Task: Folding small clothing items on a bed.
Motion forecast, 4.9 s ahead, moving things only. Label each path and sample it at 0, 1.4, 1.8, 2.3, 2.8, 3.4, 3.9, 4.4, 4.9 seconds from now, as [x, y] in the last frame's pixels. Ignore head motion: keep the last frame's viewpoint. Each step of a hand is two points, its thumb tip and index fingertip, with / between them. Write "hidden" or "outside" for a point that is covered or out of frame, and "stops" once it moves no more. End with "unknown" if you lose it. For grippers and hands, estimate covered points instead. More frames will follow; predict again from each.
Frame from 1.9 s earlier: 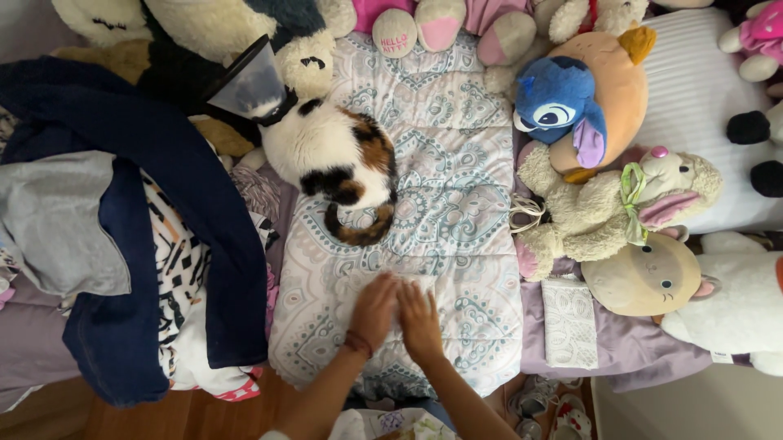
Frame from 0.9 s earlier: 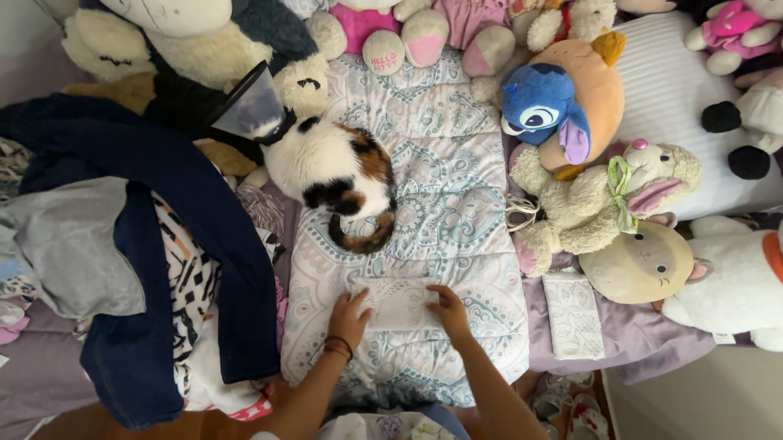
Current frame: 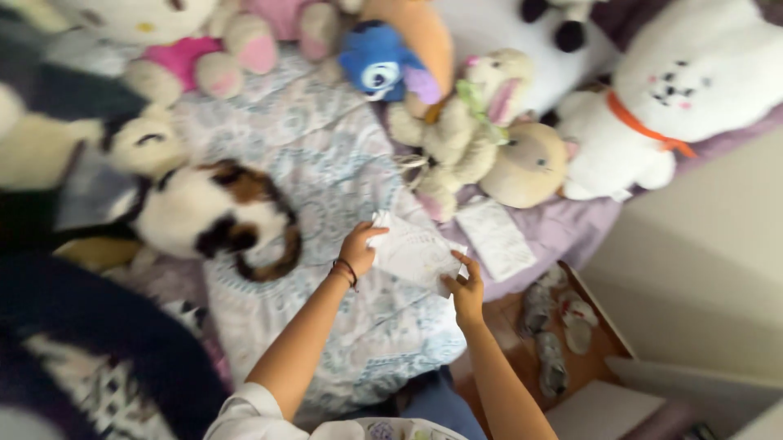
folded white lace garment: [416, 254] [492, 225] stops
left hand: [369, 249]/[386, 230] [499, 231]/[508, 213] [495, 240]/[495, 203] [488, 215]/[474, 177] [368, 275]/[340, 251] [217, 439]/outside outside outside outside
right hand: [441, 279]/[453, 254] [485, 245]/[509, 222] [485, 248]/[509, 222] [484, 242]/[510, 215] [385, 270]/[383, 239] [224, 426]/[204, 402] outside outside outside

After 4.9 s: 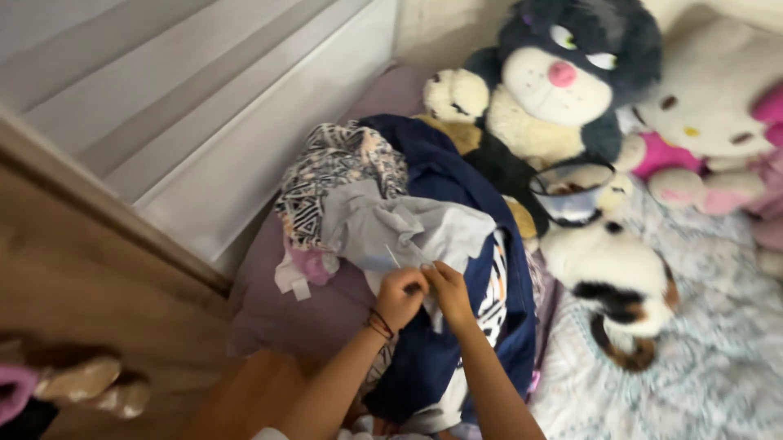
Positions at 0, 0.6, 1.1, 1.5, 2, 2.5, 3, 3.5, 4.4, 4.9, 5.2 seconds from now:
small gray printed T-shirt: [410, 235] [496, 383] outside outside outside outside outside outside outside outside outside
left hand: [420, 291]/[424, 291] [498, 361]/[511, 340] outside/[560, 426] outside outside outside outside outside outside/[658, 424] [603, 408]/[609, 375] [605, 398]/[614, 397]
right hand: [426, 269]/[422, 276] [554, 363]/[542, 350] outside outside outside outside outside outside outside outside outside

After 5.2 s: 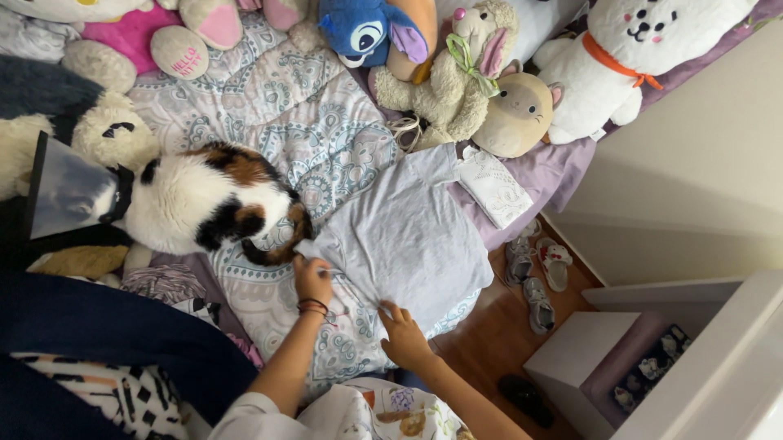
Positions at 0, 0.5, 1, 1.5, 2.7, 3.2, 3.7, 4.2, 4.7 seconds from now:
small gray printed T-shirt: [404, 238] [407, 236] [410, 236] [417, 239] [404, 252] [406, 250] [404, 252] stops
left hand: [325, 271]/[325, 265] [332, 255]/[321, 264] [322, 254]/[304, 245] [412, 177]/[404, 147] [360, 204]/[364, 198] [367, 208]/[359, 199] [341, 215]/[352, 203] [343, 194]/[350, 201] [353, 204]/[349, 212]
right hand: [386, 343]/[379, 309] [386, 324]/[395, 309] [393, 308]/[400, 302] [470, 238]/[487, 217] [458, 285]/[457, 276] [458, 292]/[454, 285] [460, 299]/[454, 288] [446, 315]/[446, 296] [455, 302]/[451, 307]

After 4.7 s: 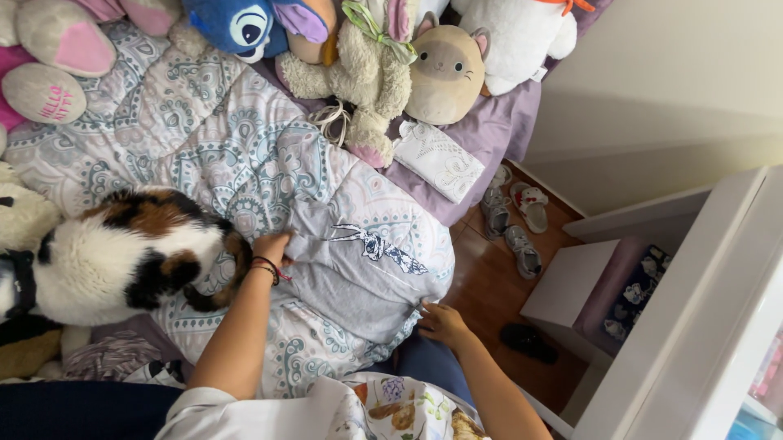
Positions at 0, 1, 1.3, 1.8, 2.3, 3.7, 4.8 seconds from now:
small gray printed T-shirt: [357, 269] [360, 271] [361, 271] [361, 271] [357, 270] [338, 270] [333, 287]
left hand: [293, 230]/[294, 238] [290, 254]/[302, 234] [290, 253]/[301, 232] [290, 253]/[302, 232] [288, 252]/[292, 235] [278, 230]/[257, 222] [322, 255]/[326, 234]
right hand: [425, 302]/[425, 305] [437, 314]/[436, 306] [441, 315]/[434, 307] [432, 322]/[428, 312] [453, 300]/[466, 291] [366, 291]/[369, 253] [353, 262]/[340, 248]

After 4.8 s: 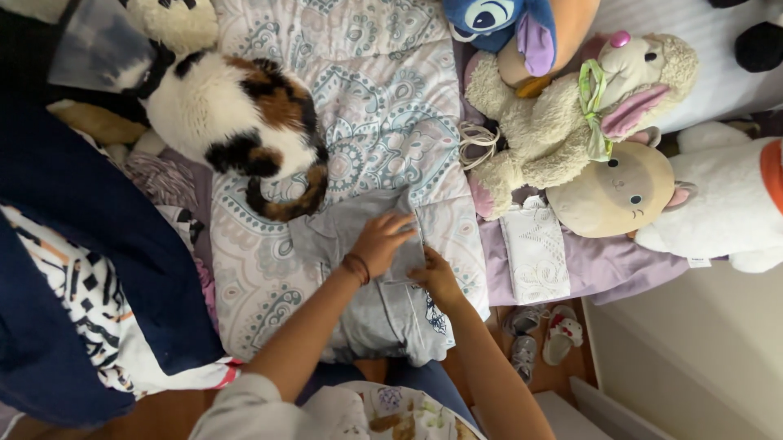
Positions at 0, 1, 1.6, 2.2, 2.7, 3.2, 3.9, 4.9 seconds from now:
small gray printed T-shirt: [379, 275] [388, 275] [384, 270] [386, 273] [362, 284] [363, 272] [389, 282] [404, 273]
left hand: [395, 244]/[413, 232] [386, 252]/[375, 255] [388, 266]/[386, 278] [386, 277]/[378, 271] [337, 306]/[323, 309] [348, 322]/[332, 321] [390, 346]/[384, 337] [409, 349]/[394, 336]
right hand: [411, 272]/[410, 249] [427, 267]/[433, 257] [427, 277]/[420, 263] [429, 284]/[427, 274] [353, 287]/[345, 263] [302, 269]/[308, 241] [367, 265]/[358, 236] [411, 317]/[427, 312]

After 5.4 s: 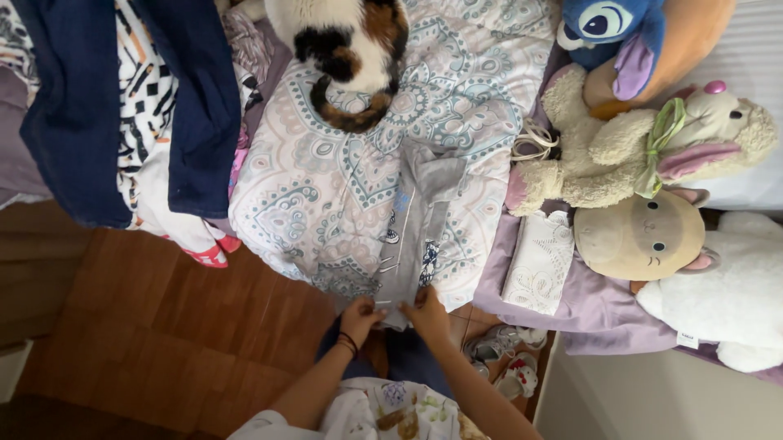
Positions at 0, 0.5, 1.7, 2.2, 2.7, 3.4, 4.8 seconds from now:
small gray printed T-shirt: [416, 232] [413, 234] [410, 241] [409, 217] [430, 172] [426, 148] [422, 158]
left hand: [384, 311]/[376, 306] [390, 325]/[378, 314] [396, 310]/[391, 298] [396, 292]/[395, 272] [412, 228]/[409, 226] [402, 131]/[405, 147] [434, 106]/[439, 83]
right hand: [399, 305]/[420, 300] [406, 313]/[411, 300] [434, 189]/[438, 198] [427, 154]/[437, 145] [451, 113]/[470, 115] [456, 106]/[475, 97] [443, 139]/[443, 127]

